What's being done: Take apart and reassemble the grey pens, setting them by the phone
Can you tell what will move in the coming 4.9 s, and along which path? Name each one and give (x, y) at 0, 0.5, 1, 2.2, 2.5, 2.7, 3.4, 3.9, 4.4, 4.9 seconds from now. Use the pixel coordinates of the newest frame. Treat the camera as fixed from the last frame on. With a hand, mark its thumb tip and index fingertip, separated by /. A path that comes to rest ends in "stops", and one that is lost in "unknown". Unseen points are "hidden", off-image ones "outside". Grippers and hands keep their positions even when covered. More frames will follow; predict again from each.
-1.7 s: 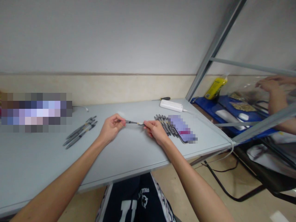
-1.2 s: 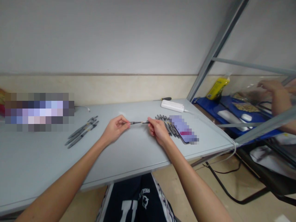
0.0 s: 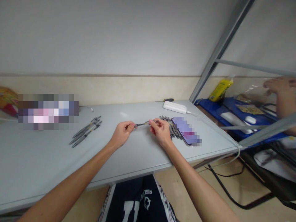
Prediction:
grey retractable pen: (144, 123) (145, 123) (150, 123) (154, 126) (154, 124) (154, 123) (157, 121) (154, 131) (160, 129) (163, 129)
left hand: (136, 124)/(137, 129) (139, 126)/(140, 130) (143, 132)/(143, 131) (130, 122)/(129, 125) (129, 123)/(129, 126) (130, 123)/(129, 126) (130, 123)/(130, 126) (112, 123)/(115, 119) (110, 125)/(112, 120) (109, 124)/(111, 120)
right hand: (149, 120)/(149, 125) (151, 117)/(151, 123) (153, 118)/(150, 121) (157, 104)/(161, 113) (159, 102)/(161, 112) (159, 100)/(160, 112) (159, 95)/(159, 110) (148, 123)/(146, 124) (155, 121)/(157, 118) (156, 121)/(161, 118)

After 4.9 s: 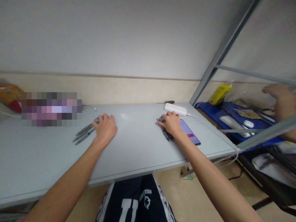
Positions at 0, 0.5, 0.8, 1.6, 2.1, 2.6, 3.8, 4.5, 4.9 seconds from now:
grey retractable pen: (90, 133) (90, 133) (98, 134) (138, 126) (144, 124) (144, 127) (141, 124) (140, 122) (140, 121)
left hand: (111, 124)/(113, 120) (111, 124)/(113, 120) (113, 126)/(118, 121) (136, 130)/(140, 124) (134, 123)/(137, 123) (139, 132)/(145, 127) (138, 125)/(138, 124) (132, 119)/(132, 120) (130, 117)/(129, 119)
right hand: (157, 122)/(162, 119) (152, 124)/(154, 121) (143, 130)/(142, 127) (146, 122)/(146, 122) (147, 128)/(148, 121) (139, 132)/(147, 137) (145, 126)/(146, 126) (142, 125)/(143, 125) (146, 122)/(148, 124)

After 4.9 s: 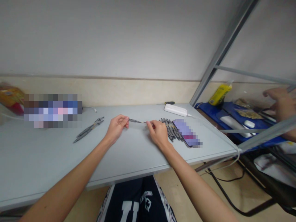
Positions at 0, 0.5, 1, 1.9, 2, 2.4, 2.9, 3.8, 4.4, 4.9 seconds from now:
grey retractable pen: (140, 122) (140, 121) (140, 121) (141, 120) (141, 120) (140, 121) (136, 118) (137, 119) (136, 118) (139, 121)
left hand: (130, 118)/(129, 120) (129, 118)/(128, 119) (129, 118)/(128, 119) (130, 118)/(125, 127) (130, 118)/(126, 126) (127, 116)/(124, 128) (123, 114)/(121, 126) (123, 115)/(121, 126) (122, 114)/(120, 126) (126, 116)/(124, 128)
right hand: (147, 123)/(148, 125) (150, 121)/(149, 127) (150, 120)/(149, 126) (152, 118)/(152, 121) (152, 118)/(151, 123) (152, 119)/(151, 120) (158, 116)/(158, 119) (157, 117)/(157, 119) (158, 117)/(158, 119) (151, 121)/(150, 121)

